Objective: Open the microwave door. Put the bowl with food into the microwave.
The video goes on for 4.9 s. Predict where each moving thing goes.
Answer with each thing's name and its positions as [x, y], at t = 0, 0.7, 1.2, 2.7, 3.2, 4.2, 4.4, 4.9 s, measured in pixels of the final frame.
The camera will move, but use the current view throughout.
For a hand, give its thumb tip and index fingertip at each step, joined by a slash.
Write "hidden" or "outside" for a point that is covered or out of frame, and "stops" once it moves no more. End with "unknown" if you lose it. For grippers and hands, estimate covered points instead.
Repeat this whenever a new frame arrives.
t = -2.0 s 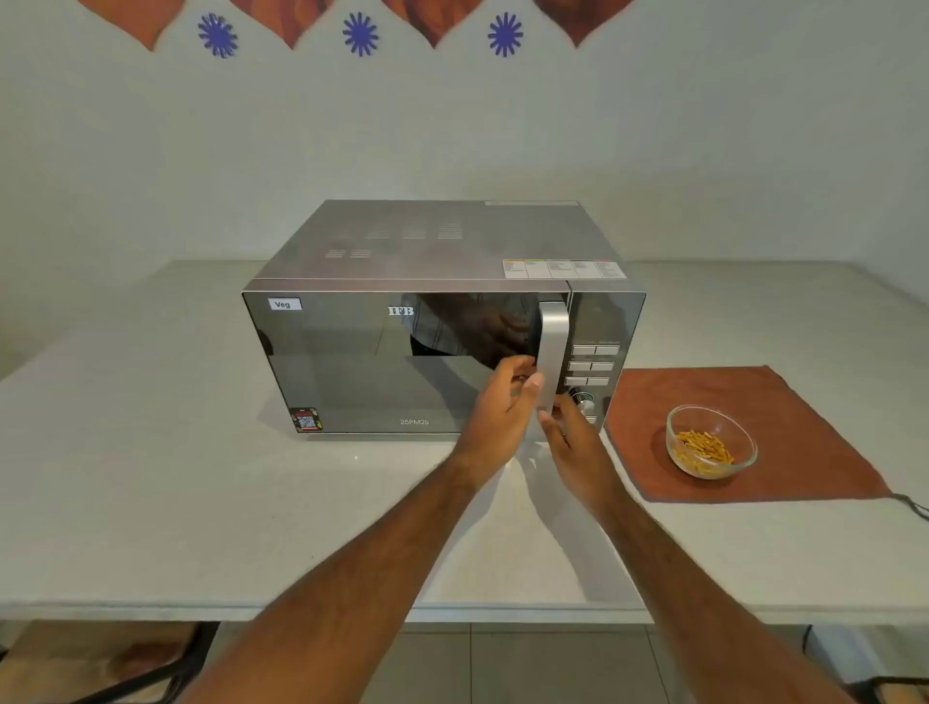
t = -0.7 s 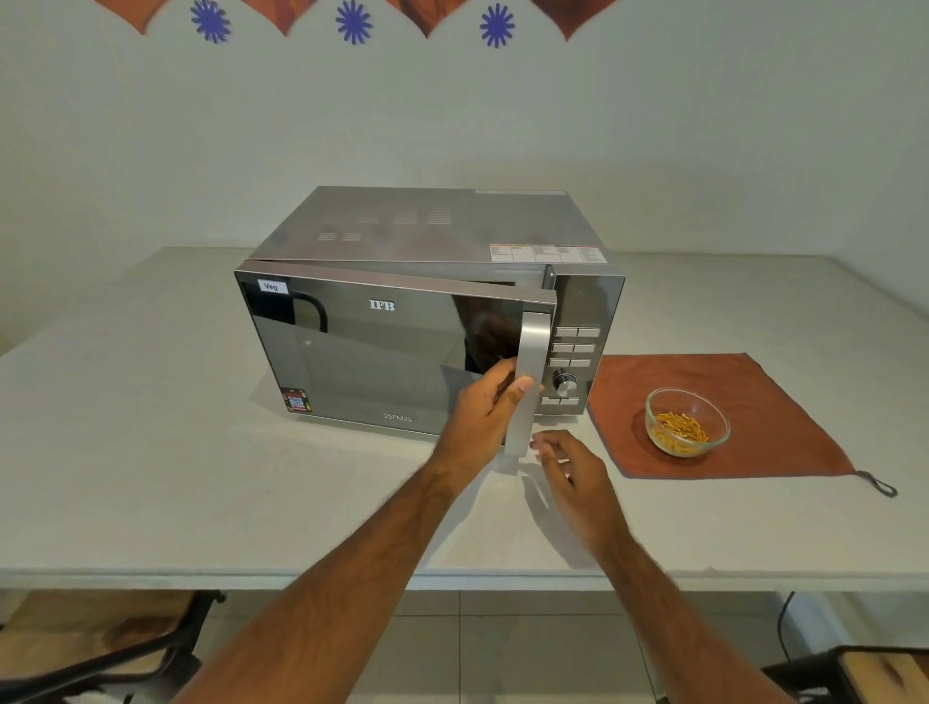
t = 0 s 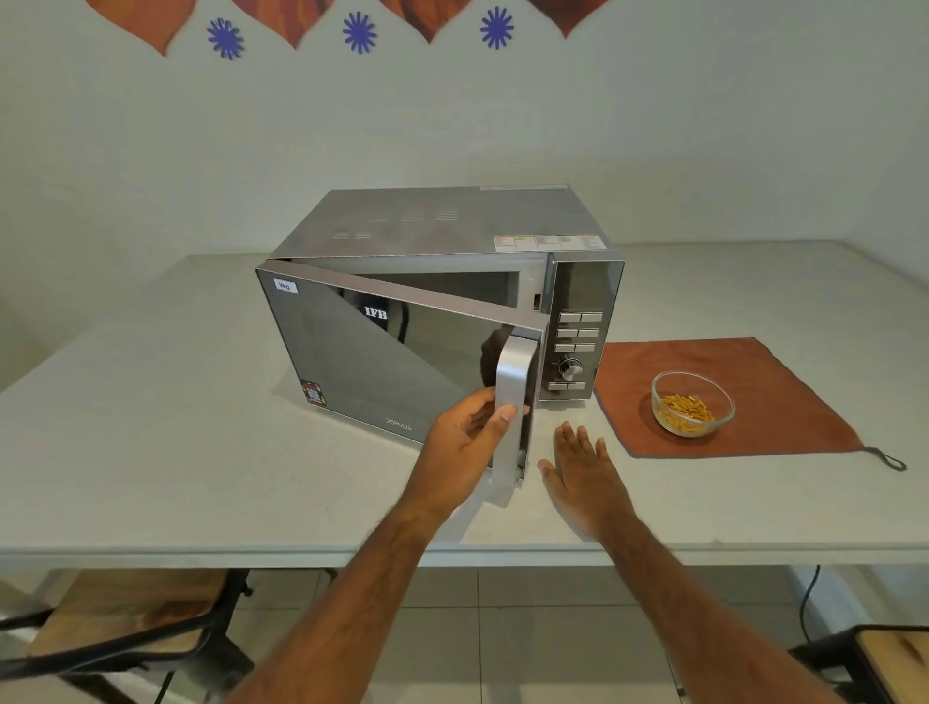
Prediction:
mirrored microwave door with silver handle: [398, 366] [370, 395] [315, 424] [217, 443] stops
left hand: [510, 400]/[514, 384] [406, 455]/[423, 463] [218, 513]/[281, 532] [369, 387]/[350, 348] [448, 451]/[414, 416] [560, 407]/[567, 415] [598, 397]/[601, 411] [662, 389]/[650, 395]
right hand: [545, 460]/[562, 427] [547, 462]/[562, 430] [548, 463]/[563, 430] [544, 462]/[559, 429] [544, 462]/[558, 427] [640, 394]/[636, 405] [692, 385]/[695, 389] [721, 406]/[718, 420]

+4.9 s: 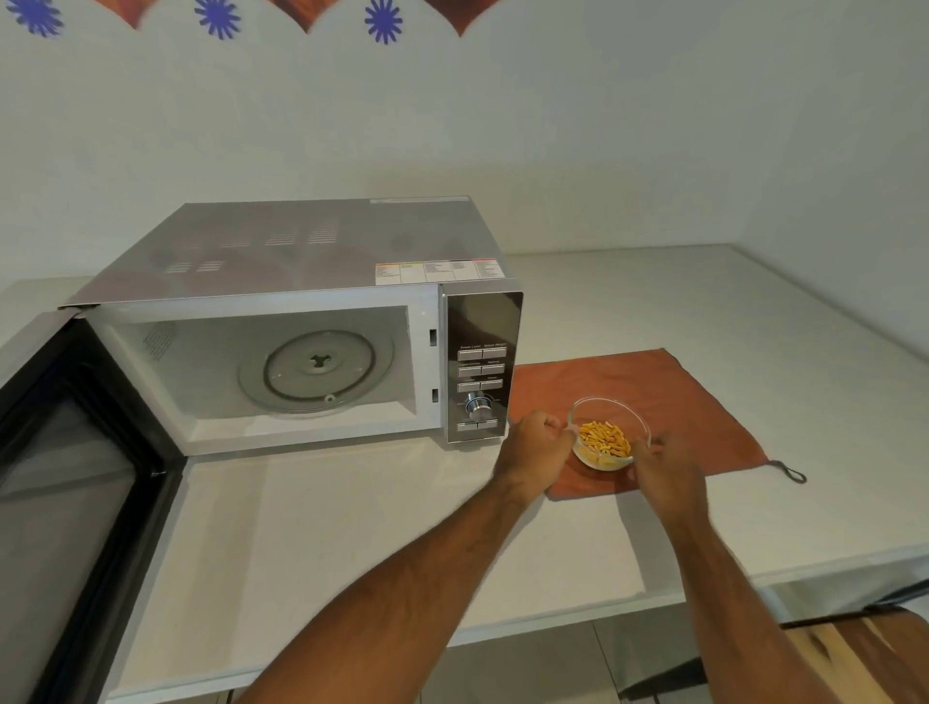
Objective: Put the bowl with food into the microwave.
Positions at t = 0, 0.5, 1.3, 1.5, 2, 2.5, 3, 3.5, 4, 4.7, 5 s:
glass bowl of yellow food: [607, 435] [596, 443] [471, 472] [423, 467] [333, 419] [320, 375] [316, 358] [314, 356] [310, 354] [299, 362] [299, 362]
left hand: [577, 424]/[566, 429] [573, 441]/[567, 428] [442, 476]/[433, 468] [394, 475]/[386, 467] [304, 428]/[297, 425] [293, 378]/[288, 381] [293, 360]/[288, 364] [290, 359]/[292, 365] [282, 355]/[273, 352] [270, 428]/[276, 426] [315, 481]/[320, 475]
right hand: [637, 435]/[635, 450] [622, 443]/[622, 454] [504, 474]/[507, 469] [457, 467]/[459, 460] [368, 411]/[373, 415] [353, 362]/[357, 360] [346, 344]/[347, 349] [341, 343]/[342, 348] [349, 353]/[345, 349] [374, 458]/[373, 464] [411, 506]/[416, 495]

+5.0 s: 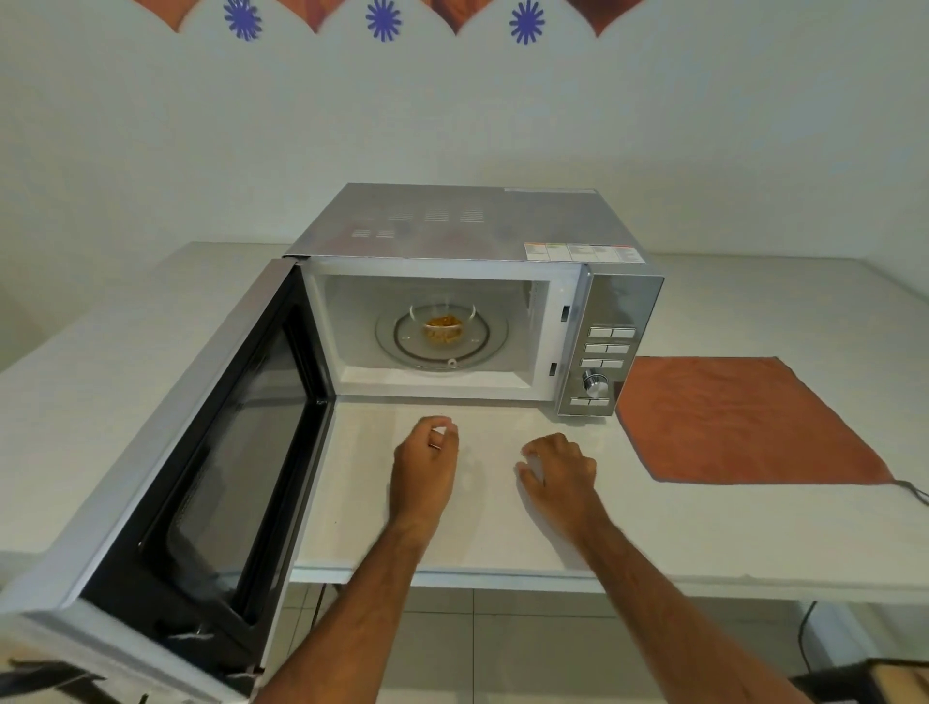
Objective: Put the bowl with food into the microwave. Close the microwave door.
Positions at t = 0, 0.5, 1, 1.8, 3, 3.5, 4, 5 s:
mirrored microwave door with silver handle: [218, 457] [218, 457] [218, 457] [243, 458] [389, 405] [419, 379] [429, 361] [431, 353]
left hand: [453, 425]/[454, 422] [490, 456]/[481, 422] [451, 408]/[442, 359] [26, 439]/[97, 421] [445, 488]/[467, 502] [546, 407]/[553, 418] [576, 355]/[572, 343] [578, 330]/[571, 320]
right hand: [524, 464]/[527, 456] [517, 494]/[540, 453] [519, 499]/[541, 458] [517, 499]/[536, 457] [535, 496]/[539, 460] [576, 449]/[570, 453] [571, 422]/[560, 415] [562, 398]/[559, 388]

